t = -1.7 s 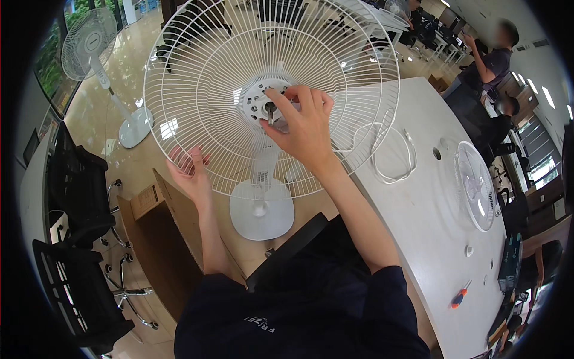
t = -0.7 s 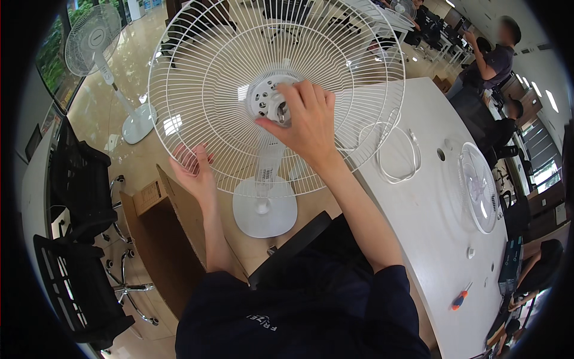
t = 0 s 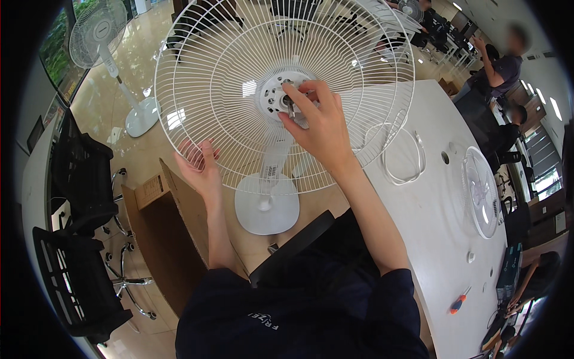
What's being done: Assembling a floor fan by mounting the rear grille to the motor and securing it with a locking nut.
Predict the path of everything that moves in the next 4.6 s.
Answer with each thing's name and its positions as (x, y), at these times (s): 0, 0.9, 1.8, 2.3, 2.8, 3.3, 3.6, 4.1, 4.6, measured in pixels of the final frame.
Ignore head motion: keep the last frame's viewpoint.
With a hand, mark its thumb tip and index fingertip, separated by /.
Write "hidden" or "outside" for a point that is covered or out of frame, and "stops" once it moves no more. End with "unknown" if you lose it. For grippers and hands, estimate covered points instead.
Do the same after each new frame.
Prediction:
right hand: (288, 119)/(289, 91) (282, 109)/(303, 96) (285, 117)/(304, 100) (280, 121)/(299, 95) (279, 118)/(301, 97) (279, 115)/(301, 96) (290, 116)/(296, 87) (299, 114)/(298, 91) (287, 117)/(305, 91)

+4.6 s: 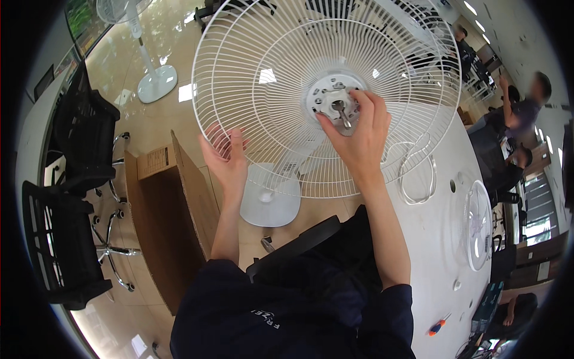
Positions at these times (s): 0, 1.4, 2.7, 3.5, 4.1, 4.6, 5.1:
left hand: (236, 129)/(222, 125) (238, 130)/(223, 122) (235, 129)/(220, 122) (233, 128)/(216, 120) (231, 127)/(212, 118) stops
right hand: (325, 118)/(352, 97) (343, 119)/(346, 91) (338, 118)/(347, 91) (347, 120)/(338, 97) (330, 121)/(340, 85) (344, 120)/(343, 88) (335, 118)/(342, 92)

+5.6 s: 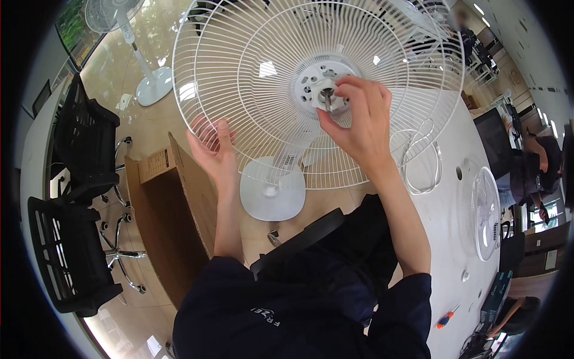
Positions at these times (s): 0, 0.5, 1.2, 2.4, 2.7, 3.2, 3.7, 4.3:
left hand: (223, 120)/(206, 116) (224, 119)/(207, 114) (225, 122)/(219, 110) (231, 122)/(223, 114) stops
right hand: (331, 115)/(338, 92) (327, 109)/(331, 79) (321, 104)/(329, 72) (315, 103)/(327, 76) (313, 98)/(329, 74) (320, 108)/(334, 81) (318, 102)/(334, 77) (327, 104)/(336, 78)

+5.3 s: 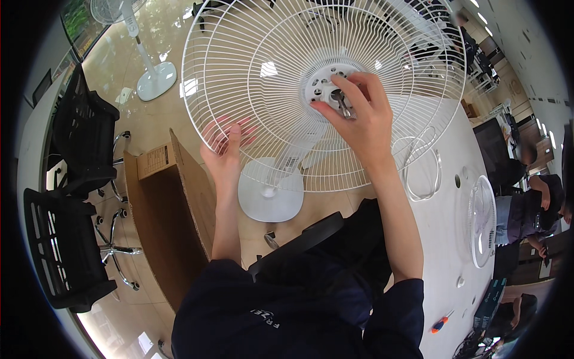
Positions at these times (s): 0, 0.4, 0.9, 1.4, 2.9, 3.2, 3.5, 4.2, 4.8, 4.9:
right hand: (322, 106)/(338, 83) (325, 108)/(344, 81) (319, 102)/(343, 84) (328, 106)/(344, 82) (322, 112)/(344, 87) (321, 109)/(349, 88) (323, 111)/(347, 86) (328, 112)/(355, 96) (330, 112)/(350, 93) (329, 110)/(353, 97)

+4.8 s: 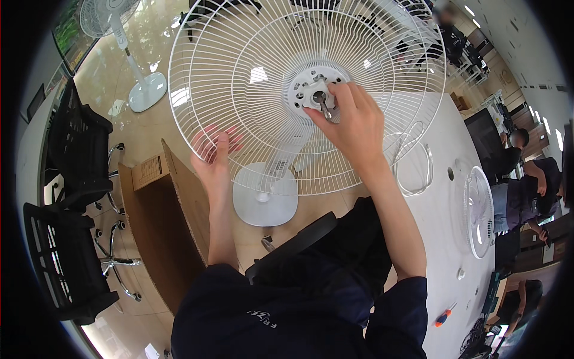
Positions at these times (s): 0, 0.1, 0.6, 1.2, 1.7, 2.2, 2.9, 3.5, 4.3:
white plastic locking nut: (319, 96) (318, 97) (321, 96) (320, 96) (319, 97) (305, 95) (309, 91) (316, 98) (320, 102)
white wire rear fan grille: (317, 92) (316, 93) (319, 92) (318, 91) (312, 93) (286, 93) (285, 88) (308, 93) (314, 97)
left hand: (222, 133)/(215, 125) (222, 134)/(214, 126) (223, 135)/(215, 127) (223, 135)/(215, 127) (222, 134)/(213, 126) (206, 137)/(196, 127) (206, 133)/(198, 124) (222, 140)/(214, 131) (221, 138)/(214, 129)
right hand: (314, 114)/(331, 94) (313, 113)/(335, 98) (314, 113)/(335, 93) (317, 111)/(336, 92) (321, 112)/(322, 86) (305, 119)/(307, 95) (316, 112)/(312, 91) (311, 115)/(316, 88) (314, 113)/(338, 91)

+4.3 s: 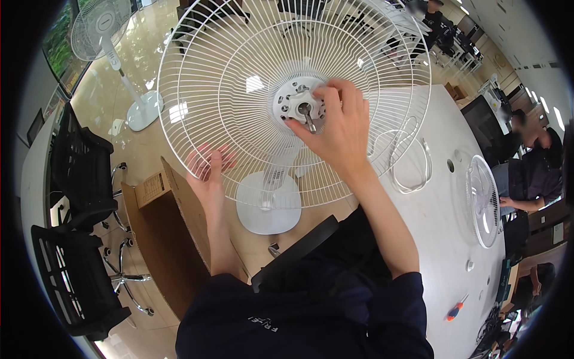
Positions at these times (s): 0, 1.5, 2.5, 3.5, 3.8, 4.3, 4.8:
white plastic locking nut: (305, 108) (303, 105) (301, 102) (304, 101) (298, 105) (289, 107) (285, 101)
white wire rear fan grille: (302, 102) (304, 100) (302, 98) (302, 96) (294, 100) (291, 102) (288, 97)
left hand: (214, 152)/(207, 143) (219, 159)/(211, 152) (219, 159)/(209, 152) (220, 158)/(212, 152) (217, 161)/(202, 153) (289, 141)/(257, 115) (301, 105)/(277, 98)
right hand: (300, 119)/(321, 95) (306, 122)/(307, 99) (309, 119)/(299, 88) (286, 112)/(313, 101) (311, 117)/(341, 110) (351, 159)/(367, 143) (302, 223)/(309, 211)

